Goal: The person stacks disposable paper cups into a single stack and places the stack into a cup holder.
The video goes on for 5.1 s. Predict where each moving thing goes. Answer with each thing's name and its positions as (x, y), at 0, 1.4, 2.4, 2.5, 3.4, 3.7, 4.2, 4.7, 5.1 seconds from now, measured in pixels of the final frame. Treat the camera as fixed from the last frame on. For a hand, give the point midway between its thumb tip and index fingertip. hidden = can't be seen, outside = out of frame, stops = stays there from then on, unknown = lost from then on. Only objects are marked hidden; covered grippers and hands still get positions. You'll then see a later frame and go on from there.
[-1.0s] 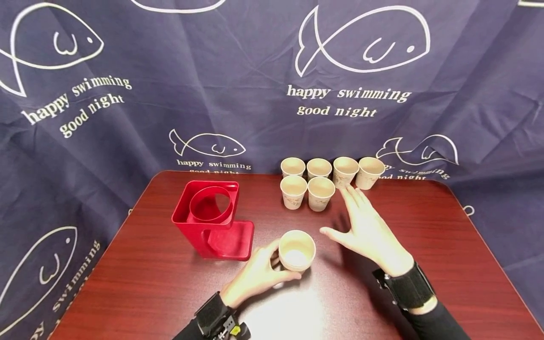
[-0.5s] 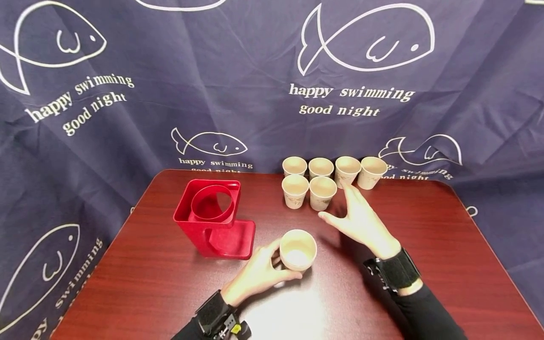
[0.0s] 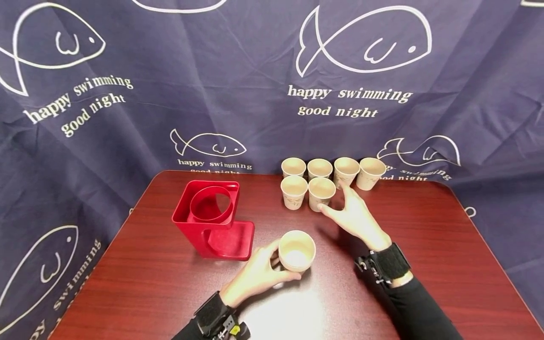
beige paper cup: (321, 194) (322, 195) (322, 196) (322, 198) (324, 207) (320, 210) (314, 211) (309, 214) (299, 231)
right hand: (329, 192) (326, 190) (322, 193) (323, 195) (326, 204) (322, 209) (318, 211) (311, 217) (300, 231)

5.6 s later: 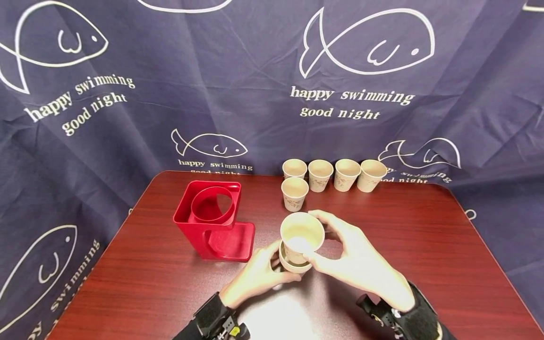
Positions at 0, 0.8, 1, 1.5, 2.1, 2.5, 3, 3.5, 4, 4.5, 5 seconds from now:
beige paper cup: (302, 236) (301, 243) (300, 244) (299, 247) stops
right hand: (302, 237) (303, 244) (301, 246) (301, 250) (300, 254) (299, 254) (299, 252) (314, 225) (316, 201) (309, 191) (304, 191)

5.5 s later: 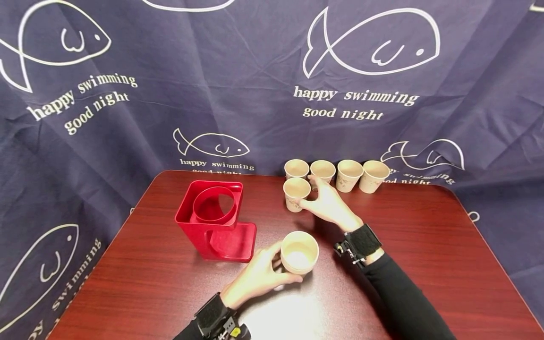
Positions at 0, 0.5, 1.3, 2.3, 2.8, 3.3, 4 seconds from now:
beige paper cup: (297, 194) (297, 193) (298, 197) (314, 208) (323, 215) (327, 220) (329, 223)
right hand: (301, 189) (299, 189) (298, 195) (313, 209) (323, 215) (327, 218) (330, 222)

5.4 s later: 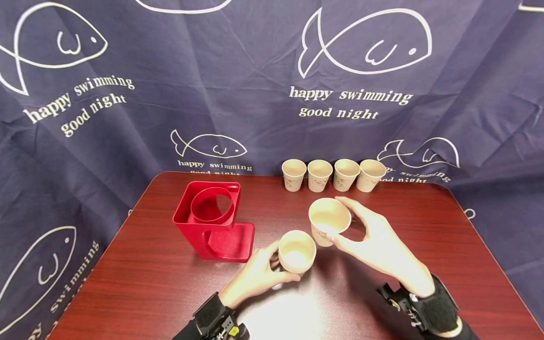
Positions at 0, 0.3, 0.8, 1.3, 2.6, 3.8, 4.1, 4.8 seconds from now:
beige paper cup: (328, 220) (327, 216) (318, 221) (309, 225) (296, 232) (297, 240) (296, 242) (295, 245)
right hand: (330, 219) (328, 216) (318, 221) (309, 229) (292, 231) (297, 241) (295, 244) (295, 247)

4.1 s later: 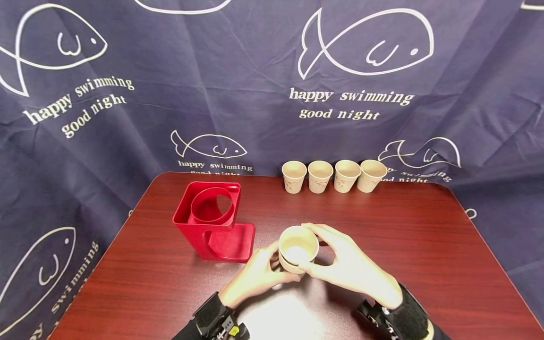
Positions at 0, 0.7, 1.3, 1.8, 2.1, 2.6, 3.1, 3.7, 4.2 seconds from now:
right hand: (297, 248) (297, 251) (298, 249) (307, 248) (324, 236) (333, 223) (336, 216) (345, 209) (355, 190)

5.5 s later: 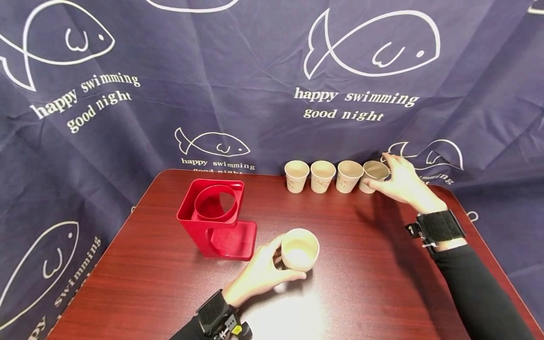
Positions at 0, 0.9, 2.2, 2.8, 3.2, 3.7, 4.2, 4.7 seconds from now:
beige paper cup: (373, 176) (373, 176) (370, 175) (372, 176) (375, 178) (380, 186) (377, 197) (377, 202)
right hand: (375, 167) (372, 169) (373, 168) (375, 169) (378, 173) (383, 180) (380, 191) (380, 197)

